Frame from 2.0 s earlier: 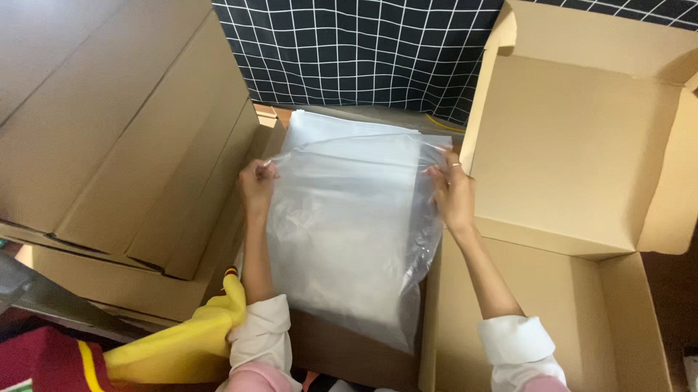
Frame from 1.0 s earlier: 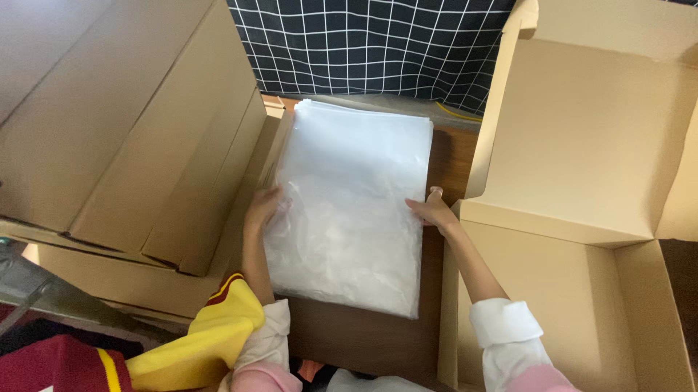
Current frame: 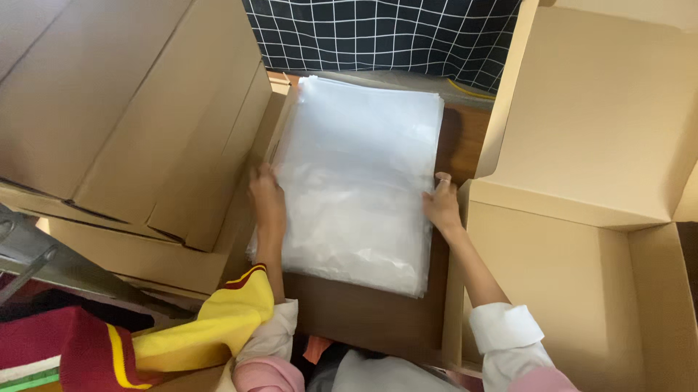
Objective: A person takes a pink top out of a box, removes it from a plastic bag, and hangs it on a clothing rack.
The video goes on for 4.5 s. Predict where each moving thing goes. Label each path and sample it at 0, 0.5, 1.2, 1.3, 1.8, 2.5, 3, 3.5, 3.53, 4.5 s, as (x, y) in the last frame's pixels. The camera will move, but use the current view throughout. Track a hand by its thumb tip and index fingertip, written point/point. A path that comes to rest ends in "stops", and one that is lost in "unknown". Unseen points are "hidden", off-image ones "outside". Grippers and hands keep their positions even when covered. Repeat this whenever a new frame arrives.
brown cardboard mailer box: (565, 216) (565, 216) (565, 216) (565, 216) (565, 216) (565, 216) (549, 214) (544, 212) (545, 214) (538, 275)
left hand: (270, 178)/(271, 172) (352, 202)/(340, 186) (300, 202)/(298, 191) (316, 210)/(315, 197) (310, 208)/(302, 195) (402, 189)/(407, 183) (505, 136)/(482, 136) (488, 153)/(478, 151) (489, 155)/(479, 153) (431, 270)/(435, 277)
right hand: (428, 196)/(440, 179) (369, 209)/(384, 190) (374, 207)/(395, 186) (374, 205)/(397, 188) (358, 223)/(381, 201) (497, 196)/(487, 187) outside outside outside (685, 375)/(688, 366)

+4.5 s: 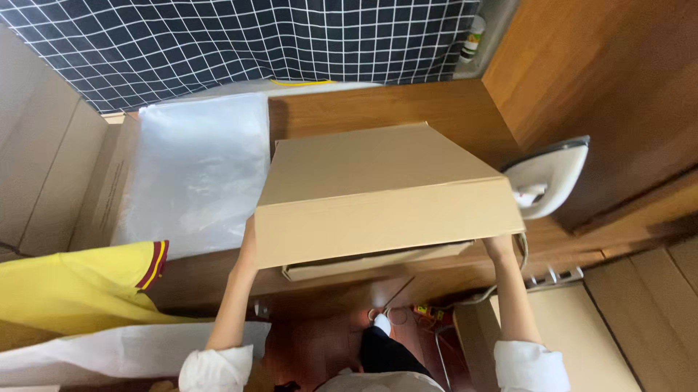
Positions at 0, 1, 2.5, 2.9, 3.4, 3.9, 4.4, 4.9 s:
brown cardboard mailer box: (376, 196) (370, 205) (383, 201) (387, 206) (398, 233) (570, 307) outside outside
left hand: (267, 210)/(281, 218) (282, 294)/(277, 267) (325, 280)/(305, 250) (307, 254)/(295, 262) (296, 301)/(292, 298) (365, 328)/(362, 308) (646, 368)/(631, 338) outside
right hand: (462, 215)/(465, 210) (492, 280)/(488, 267) (451, 261)/(466, 228) (477, 234)/(471, 234) (498, 279)/(496, 275) outside outside outside

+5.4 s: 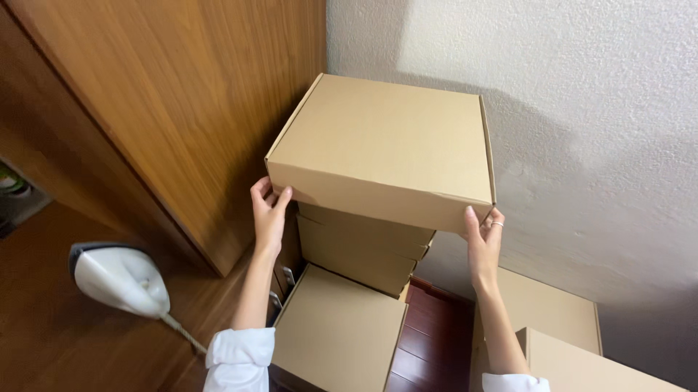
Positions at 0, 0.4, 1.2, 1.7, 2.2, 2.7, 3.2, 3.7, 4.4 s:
brown cardboard mailer box: (382, 147) (356, 123) (356, 123) (356, 123) (356, 123) (356, 123) (356, 123) (356, 123) hidden
brown cardboard mailer box: (338, 330) (338, 330) (338, 330) (338, 330) (265, 325) (253, 367) (333, 337) outside outside
left hand: (293, 188)/(270, 178) (307, 178)/(289, 162) (269, 234)/(274, 224) outside/(213, 387) outside outside outside outside outside
right hand: (470, 213)/(482, 205) (441, 215)/(448, 215) (404, 252)/(399, 244) (374, 314)/(394, 300) (355, 376)/(362, 364) (343, 385)/(339, 386) (436, 374)/(427, 368) (388, 374)/(376, 369) outside

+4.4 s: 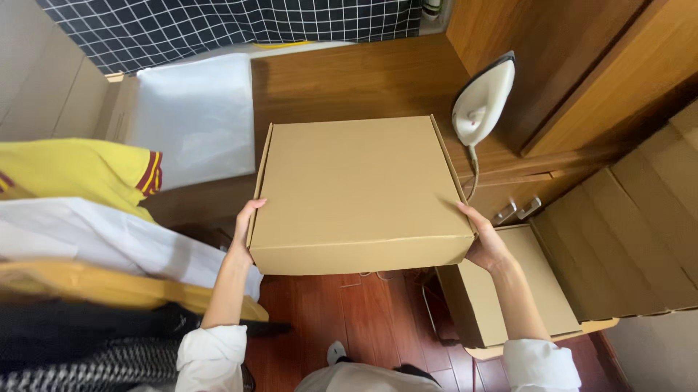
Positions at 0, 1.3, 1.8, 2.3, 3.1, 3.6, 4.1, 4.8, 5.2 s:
brown cardboard mailer box: (358, 193) (350, 125) (347, 118) (337, 64) (339, 82) stops
clear plastic zip bag: hidden hidden (345, 145) (345, 145) (345, 145) (345, 145) (347, 143) (344, 125) (351, 108)
blue T-shirt with red print: hidden hidden (342, 144) (342, 144) (342, 144) (342, 144) (344, 143) (339, 123) (348, 106)
left hand: (269, 203)/(276, 207) (276, 156)/(278, 175) (216, 112)/(247, 119) outside (270, 72)/(281, 80) (325, 169)/(300, 152) (326, 177)/(296, 158) (305, 136)/(296, 135) (274, 74)/(290, 88)
right hand: (459, 199)/(446, 212) (428, 147)/(438, 163) (481, 88)/(454, 102) outside (378, 72)/(378, 78) (376, 163)/(396, 149) (386, 170)/(418, 147) (397, 120)/(396, 126) (428, 59)/(403, 77)

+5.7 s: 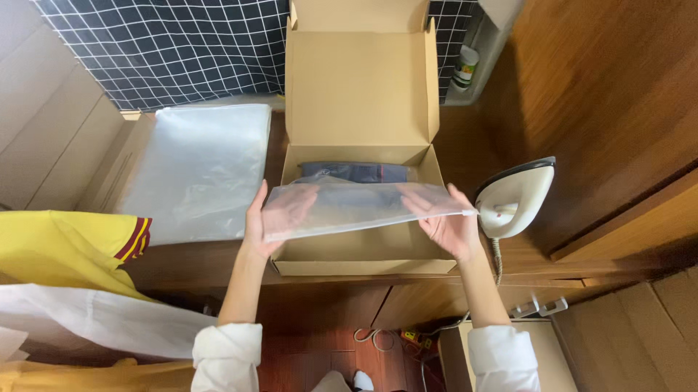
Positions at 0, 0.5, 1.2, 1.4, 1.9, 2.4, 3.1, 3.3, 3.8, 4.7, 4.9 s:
clear plastic zip bag: (363, 198) (354, 216) (355, 215) (357, 216) (362, 215) (364, 215) (368, 222) (368, 223) (369, 222) (363, 215) (364, 219)
blue T-shirt with red print: (356, 185) (354, 204) stops
left hand: (267, 179)/(304, 185) (313, 212)/(355, 215) (413, 233)/(421, 249) (431, 241)/(432, 264) (453, 267)/(449, 287) (440, 262)/(440, 280) (307, 277)/(303, 297) (298, 282)/(295, 301) (297, 284)/(297, 304) (305, 229)/(302, 237) (310, 224)/(309, 231)
right hand: (450, 182)/(417, 188) (433, 235)/(431, 247) (453, 255)/(447, 265) (448, 257)/(445, 263) (441, 262)/(442, 284) (443, 257)/(456, 278) (466, 250)/(480, 265) (469, 248)/(483, 263) (450, 249)/(425, 265) (415, 260)/(422, 266) (402, 234)/(400, 231)

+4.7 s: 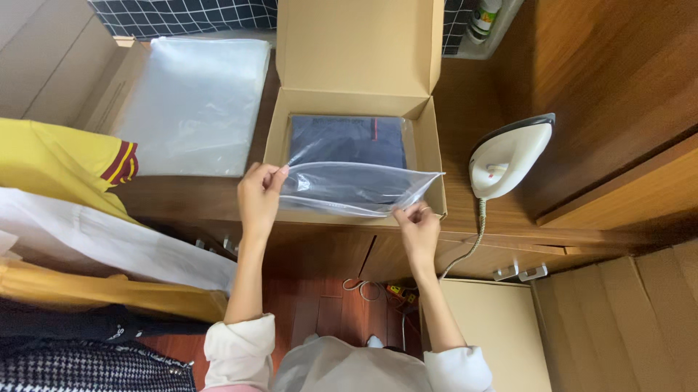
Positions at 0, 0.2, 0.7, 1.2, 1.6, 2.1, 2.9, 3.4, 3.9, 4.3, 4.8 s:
clear plastic zip bag: (351, 166) (351, 169) (343, 164) (342, 164) (354, 196) (364, 185) (333, 155) (326, 143) stops
blue T-shirt with red print: (347, 156) (347, 156) (347, 156) (344, 154) (331, 172) (324, 174) (569, 217) (398, 212) (324, 322) outside outside
left hand: (287, 172)/(284, 179) (292, 167)/(292, 175) (261, 157)/(267, 168) (269, 166)/(271, 178) (276, 157)/(270, 163) (267, 134)/(274, 136) (254, 146)/(219, 148) (358, 236)/(344, 176) (324, 367)/(289, 253) (176, 376)/(202, 347) outside
right hand: (397, 213)/(404, 220) (384, 185)/(382, 181) (333, 173)/(368, 153) (340, 171)/(359, 170) (349, 155)/(352, 174) (356, 191)/(355, 170) (504, 199)/(488, 168) (456, 200)/(420, 186) (399, 272)/(346, 261) outside/(325, 368) outside

